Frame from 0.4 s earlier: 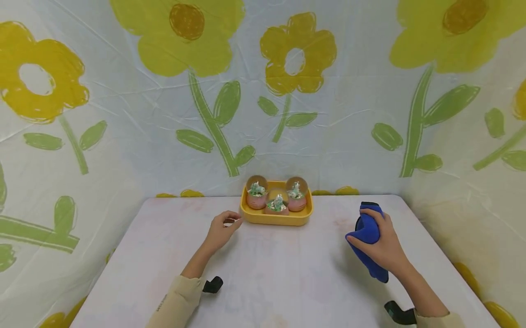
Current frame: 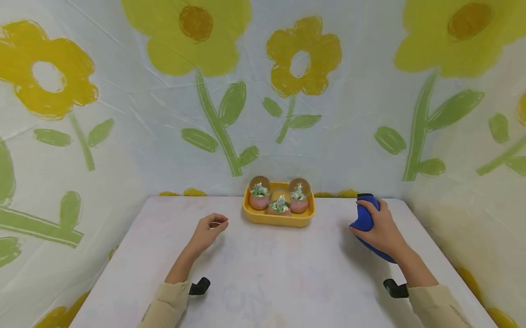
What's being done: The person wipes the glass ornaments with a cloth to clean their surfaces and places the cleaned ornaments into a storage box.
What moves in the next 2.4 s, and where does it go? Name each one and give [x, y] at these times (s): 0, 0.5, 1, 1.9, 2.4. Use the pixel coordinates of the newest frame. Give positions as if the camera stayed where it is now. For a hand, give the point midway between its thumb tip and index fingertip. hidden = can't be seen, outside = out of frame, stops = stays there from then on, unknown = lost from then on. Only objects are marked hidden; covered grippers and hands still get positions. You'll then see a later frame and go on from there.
blue cloth with black edging: [370, 226] [350, 221] [351, 226] stops
left hand: [236, 222] [235, 227] [235, 232] [234, 236] [234, 241]
right hand: [362, 217] [345, 215] [341, 215] [340, 221] [339, 223]

